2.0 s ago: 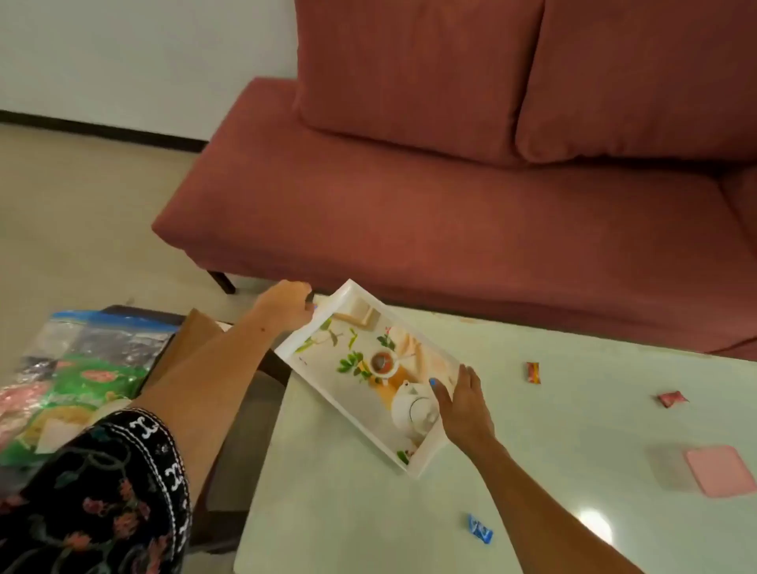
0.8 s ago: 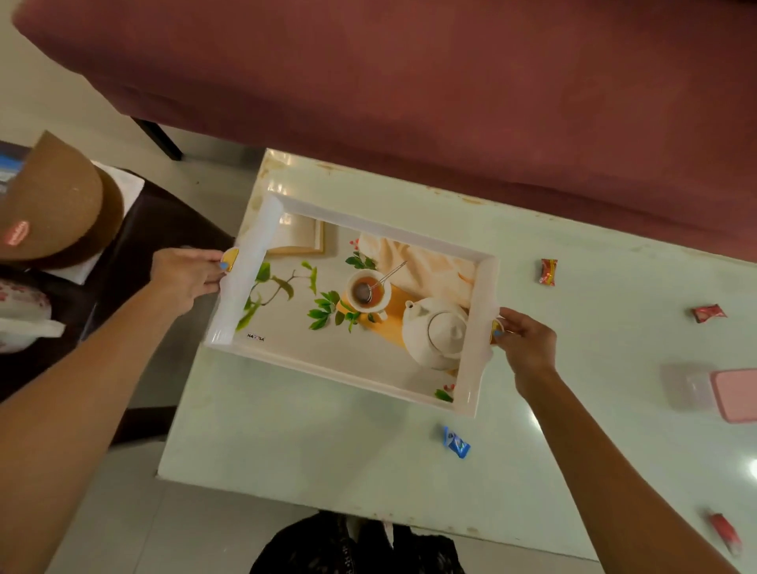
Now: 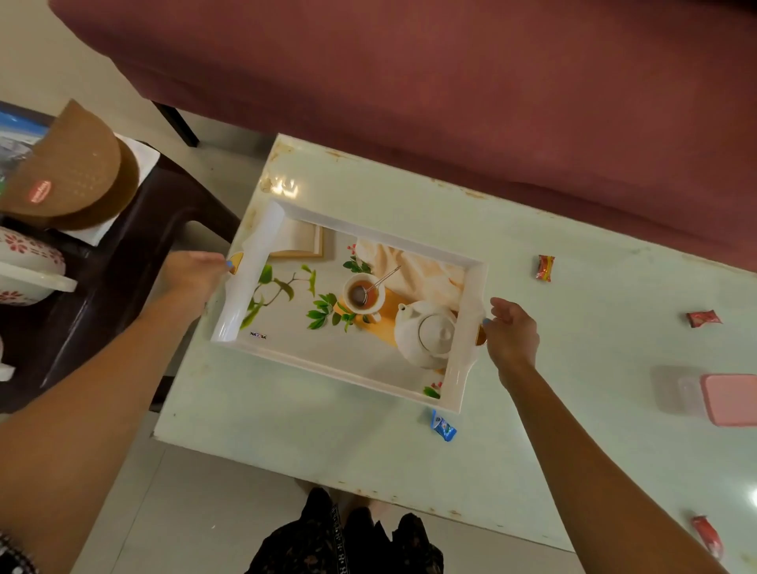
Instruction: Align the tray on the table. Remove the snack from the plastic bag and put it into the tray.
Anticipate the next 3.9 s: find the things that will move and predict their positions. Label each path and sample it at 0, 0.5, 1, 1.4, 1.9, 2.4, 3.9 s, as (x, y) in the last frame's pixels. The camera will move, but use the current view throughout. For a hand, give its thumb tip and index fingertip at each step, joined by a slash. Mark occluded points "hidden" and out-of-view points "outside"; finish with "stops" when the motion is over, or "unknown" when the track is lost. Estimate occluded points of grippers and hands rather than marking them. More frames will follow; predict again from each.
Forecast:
clear zip bag with blue seal: outside outside outside outside outside outside (467, 341)
green snack packet: outside outside outside outside outside outside (411, 484)
left hand: (230, 258)/(225, 258) outside outside outside outside outside (575, 335)/(516, 327)
right hand: (489, 321)/(495, 300) (319, 161)/(321, 143) outside outside outside outside (523, 284)/(505, 284)

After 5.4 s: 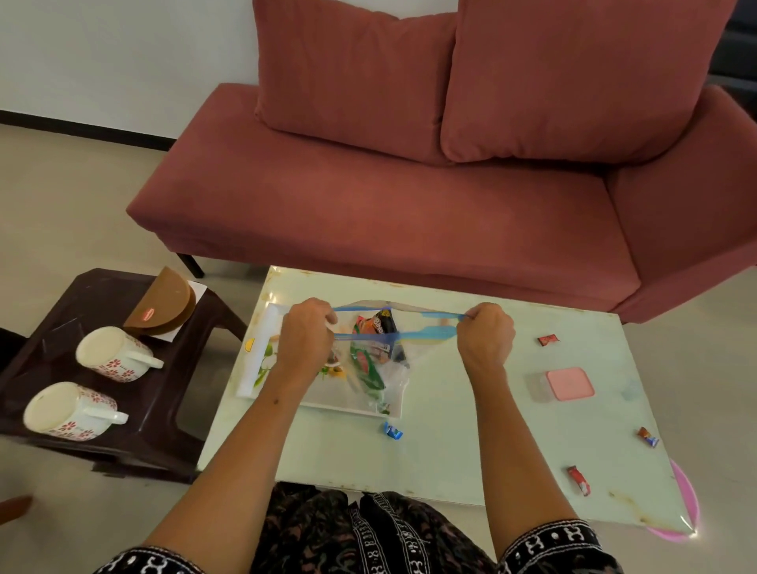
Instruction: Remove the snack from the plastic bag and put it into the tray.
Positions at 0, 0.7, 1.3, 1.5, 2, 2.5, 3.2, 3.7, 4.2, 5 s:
clear zip bag with blue seal: (381, 353) (395, 355) (358, 339) (347, 329) (327, 327) (347, 337) (351, 330) (314, 327) (311, 328) (375, 338)
black and orange snack packet: (376, 328) (375, 340) (407, 274) (449, 274) (393, 382) (399, 387) stops
green snack packet: (369, 373) (348, 395) (350, 355) (330, 355) (312, 356) (332, 361) (340, 352) (416, 295) (386, 336) (390, 340)
left hand: (322, 326)/(332, 318) (345, 319)/(356, 292) (319, 318)/(320, 293) (301, 313)/(299, 289) (278, 316)/(280, 289) (306, 320)/(307, 296) (311, 332)/(316, 303) (271, 327)/(277, 302) (265, 322)/(273, 296) (304, 327)/(326, 311)
right hand: (473, 322)/(471, 317) (374, 349)/(390, 348) (430, 259)/(450, 247) (471, 267)/(468, 255) (414, 377)/(410, 376) (397, 293)/(390, 294) (331, 331)/(343, 338) (412, 274)/(407, 271) (398, 332)/(390, 328) (402, 350)/(373, 367)

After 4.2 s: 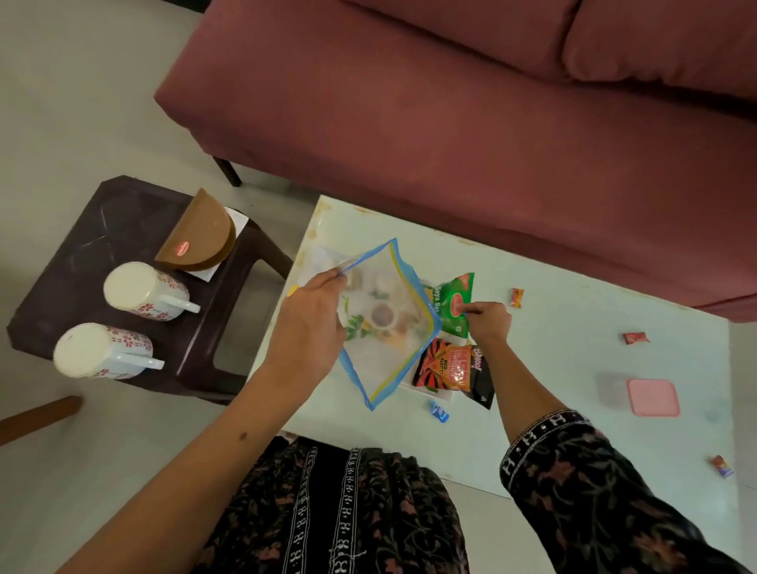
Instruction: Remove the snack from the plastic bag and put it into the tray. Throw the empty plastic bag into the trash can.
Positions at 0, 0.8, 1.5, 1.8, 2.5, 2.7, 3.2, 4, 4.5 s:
clear zip bag with blue seal: (386, 324) (465, 348) (511, 390) (511, 450) outside outside outside outside outside
green snack packet: (447, 305) (461, 313) stops
left hand: (327, 309)/(340, 272) (383, 335)/(421, 327) (533, 397)/(456, 302) (472, 439)/(517, 412) outside outside outside outside outside
right hand: (472, 315)/(462, 307) (484, 354)/(443, 363) (503, 418)/(485, 408) (519, 440)/(524, 418) outside outside outside outside outside

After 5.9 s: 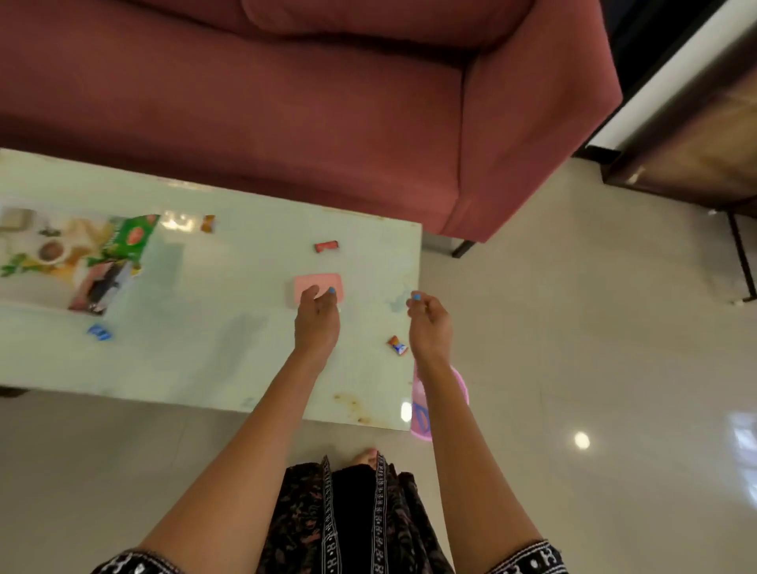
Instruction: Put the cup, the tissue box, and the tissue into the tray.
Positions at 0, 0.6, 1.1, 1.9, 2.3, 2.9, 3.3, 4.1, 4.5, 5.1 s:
white floral mug: hidden outside outside outside outside outside outside outside (6, 226) (21, 236)
left hand: (321, 289)/(311, 284) outside outside outside outside outside outside outside outside (7, 280)/outside
right hand: (411, 300)/(404, 295) (115, 311)/(126, 298) outside outside outside outside outside outside (7, 232)/outside (29, 243)/outside

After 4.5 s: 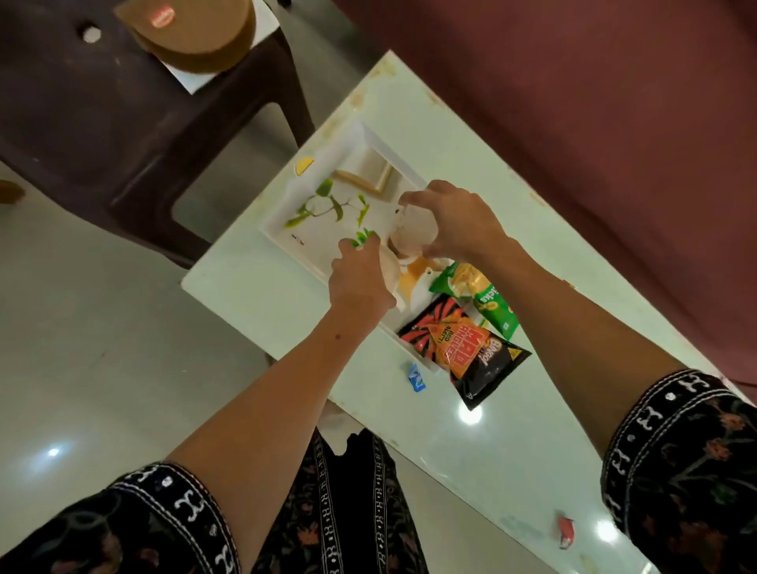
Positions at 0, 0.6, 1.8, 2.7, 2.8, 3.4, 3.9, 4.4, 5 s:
brown semicircular tissue holder: (189, 26) (189, 26) (189, 26) outside outside (180, 14) (314, 168) (342, 204) (340, 201)
left hand: (392, 301)/(375, 241) (392, 305)/(379, 247) (94, 122)/(76, 98) outside outside (141, 23)/outside (286, 163)/(296, 159) (313, 206)/(325, 199) (291, 176)/(299, 153)
right hand: (424, 253)/(402, 198) (423, 263)/(401, 210) (233, 65)/(257, 38) (189, 19)/(193, 34) (182, 17)/(192, 33) outside (304, 171)/(325, 162) (327, 223)/(353, 204) (330, 210)/(364, 197)

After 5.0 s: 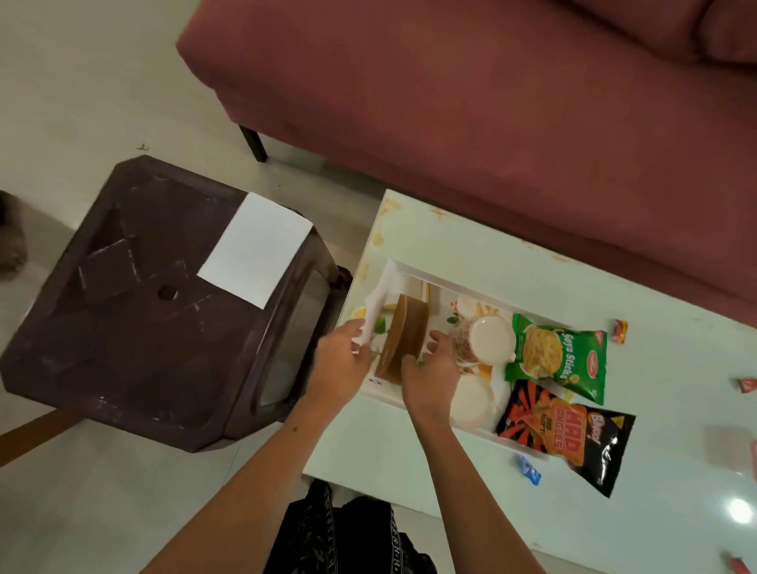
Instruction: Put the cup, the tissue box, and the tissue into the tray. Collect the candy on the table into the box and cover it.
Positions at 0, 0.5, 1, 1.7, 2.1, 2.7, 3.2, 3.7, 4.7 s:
white tissue: (255, 250) (255, 250) (267, 251) (411, 321) (417, 332) (409, 341) (407, 347) stops
left hand: (367, 344)/(363, 319) (225, 254)/(208, 242) (249, 264)/(231, 263) (388, 355)/(390, 343) (403, 364)/(403, 359) (391, 379)/(383, 364) (368, 414)/(356, 391) (358, 352)/(355, 343) (365, 323)/(358, 309)
right hand: (410, 360)/(430, 334) (272, 272)/(299, 267) (270, 271)/(301, 271) (408, 367)/(415, 351) (413, 381)/(420, 366) (408, 381)/(413, 373) (514, 419)/(512, 411) (641, 451)/(635, 444) (582, 402)/(579, 414)

